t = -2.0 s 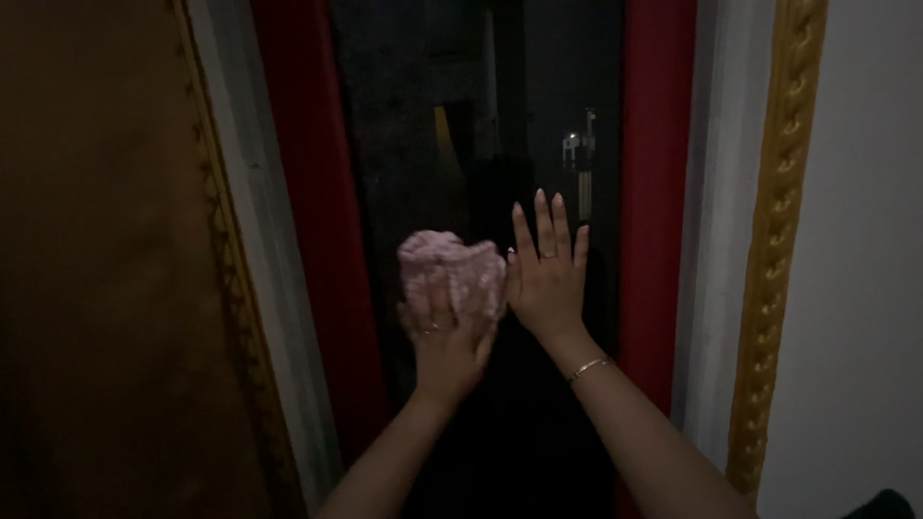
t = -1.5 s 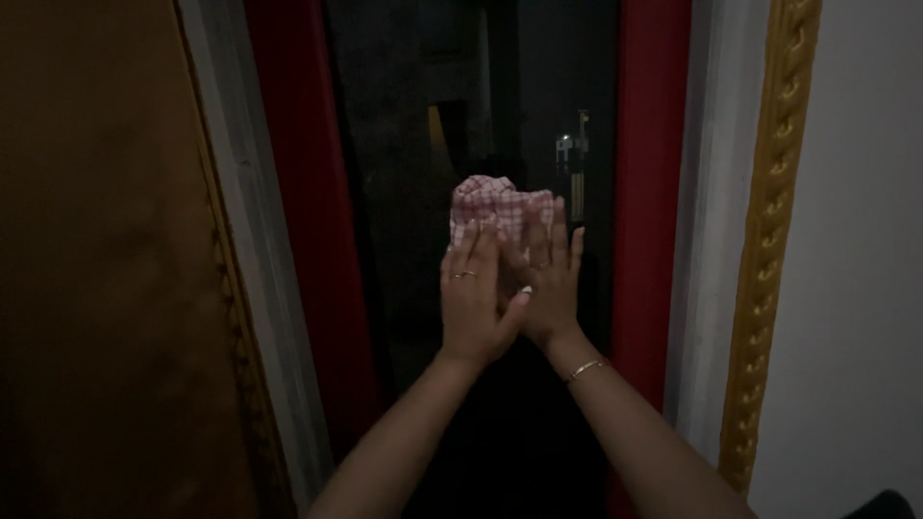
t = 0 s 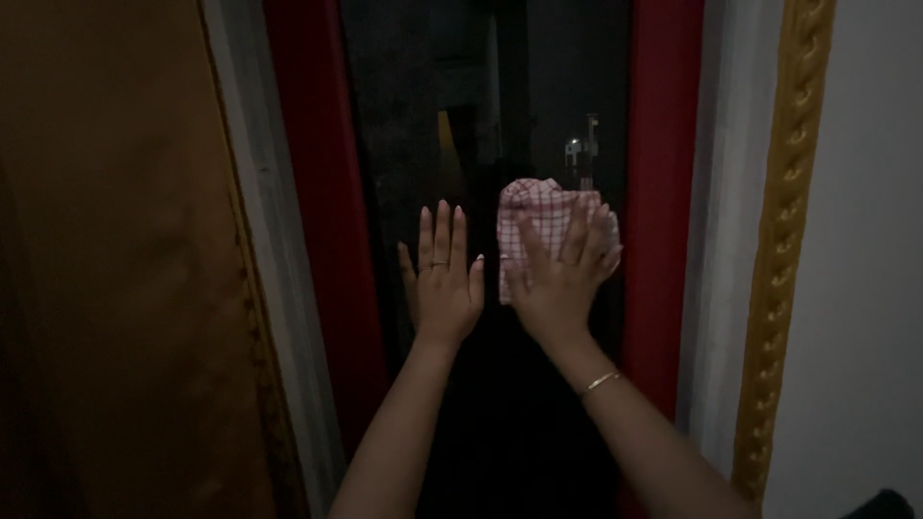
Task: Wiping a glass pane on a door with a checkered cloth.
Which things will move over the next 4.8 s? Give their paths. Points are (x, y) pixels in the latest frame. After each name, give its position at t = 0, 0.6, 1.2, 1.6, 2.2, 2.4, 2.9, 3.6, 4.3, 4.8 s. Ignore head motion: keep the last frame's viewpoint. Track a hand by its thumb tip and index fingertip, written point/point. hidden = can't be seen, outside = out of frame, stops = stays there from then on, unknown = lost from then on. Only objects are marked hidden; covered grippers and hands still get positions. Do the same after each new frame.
pink and white checkered cloth: (555, 235) (529, 242) (558, 228) (557, 235) (537, 297) (559, 269) (522, 244) (532, 235) (537, 284) (525, 267)
right hand: (504, 257)/(520, 213) (488, 272)/(490, 234) (516, 251)/(527, 211) (515, 262)/(527, 219) (509, 327)/(505, 288) (517, 295)/(530, 253) (490, 278)/(482, 237) (498, 269)/(503, 222) (505, 319)/(511, 271) (496, 304)/(490, 258)

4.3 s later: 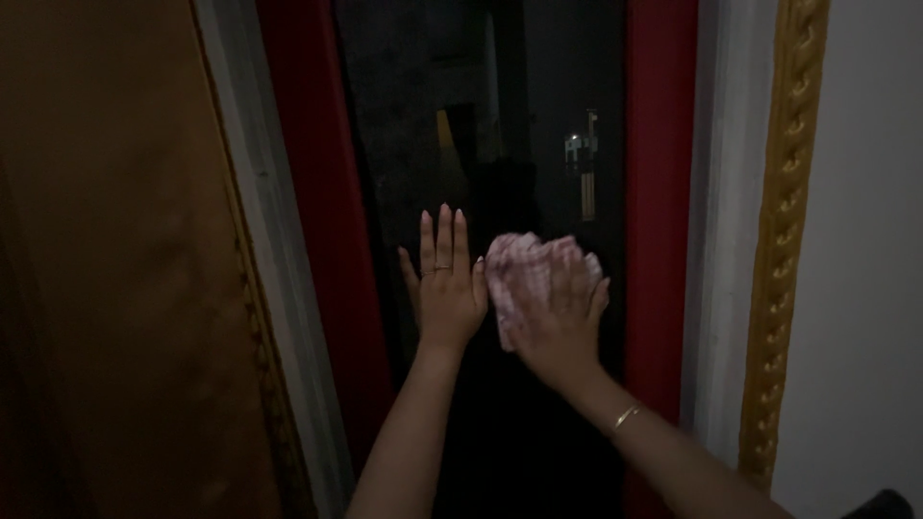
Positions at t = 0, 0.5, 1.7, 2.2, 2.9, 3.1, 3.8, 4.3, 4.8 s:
pink and white checkered cloth: (539, 284) (527, 267) (454, 240) (469, 240) (426, 231) (471, 230) (431, 235) (465, 236) (464, 245)
left hand: (477, 257)/(457, 213) (469, 264)/(458, 215) (499, 274)/(476, 232) (489, 276)/(493, 240) (472, 247)/(443, 213) (504, 265)/(503, 228) (473, 255)/(458, 219) (498, 273)/(496, 239) (494, 280)/(487, 244)
right hand: (508, 319)/(513, 271) (499, 305)/(493, 259) (489, 260)/(497, 210) (522, 248)/(529, 197) (513, 248)/(520, 202) stops

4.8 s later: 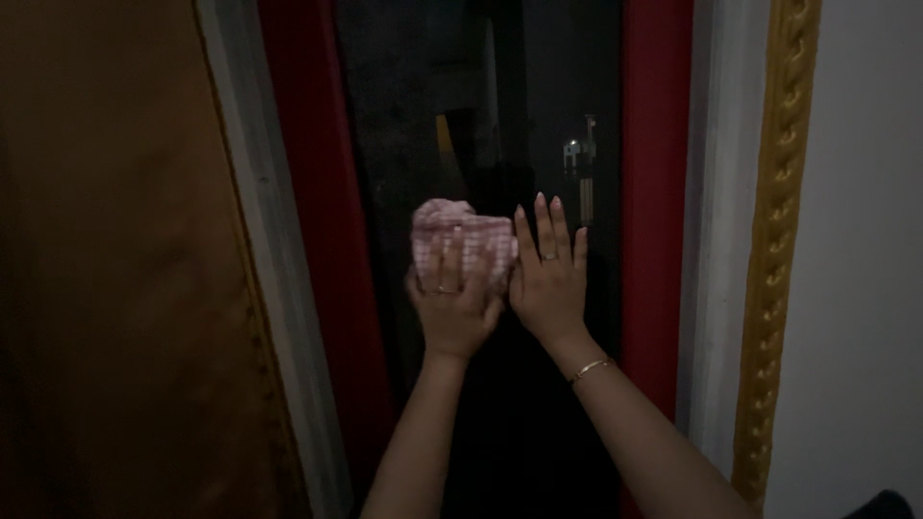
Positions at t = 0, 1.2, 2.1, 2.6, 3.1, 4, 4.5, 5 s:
pink and white checkered cloth: (461, 249) (454, 261) (462, 234) (458, 237) (442, 240) (438, 241) (440, 241) (469, 245)
left hand: (492, 284)/(484, 248) (488, 292)/(473, 259) (494, 270)/(487, 227) (493, 271)/(481, 233) (479, 267)/(463, 231) (483, 264)/(460, 225) (479, 264)/(462, 226) (499, 287)/(497, 251)

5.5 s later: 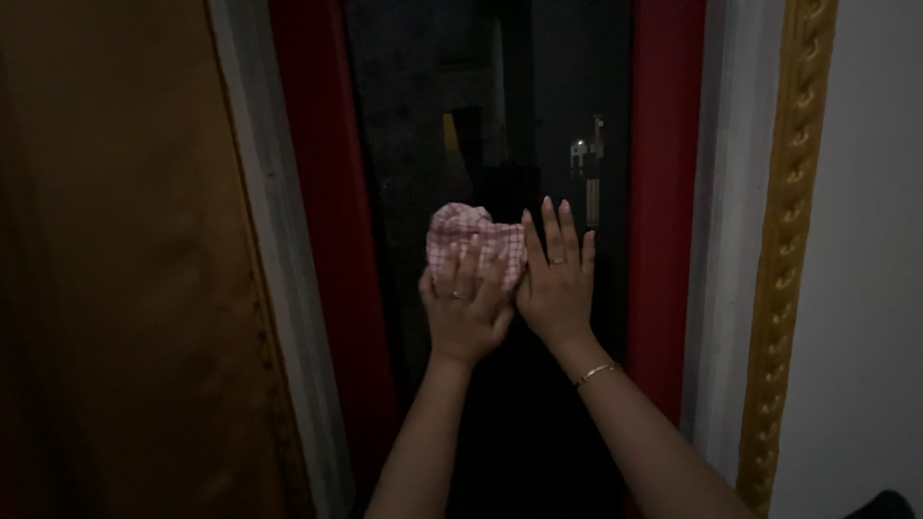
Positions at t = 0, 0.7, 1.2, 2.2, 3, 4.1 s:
pink and white checkered cloth: (475, 252) (463, 262) (483, 264) (484, 239) (500, 243) (552, 244)
left hand: (504, 293)/(499, 256) (492, 297)/(478, 259) (504, 296)/(507, 273) (508, 282)/(512, 244) (484, 267)/(471, 222) (483, 265)/(475, 219)
right hand: (527, 259)/(528, 213) (527, 261)/(528, 214) (518, 258)/(528, 215) (525, 261)/(538, 216) (498, 273)/(513, 223) (510, 271)/(514, 235)

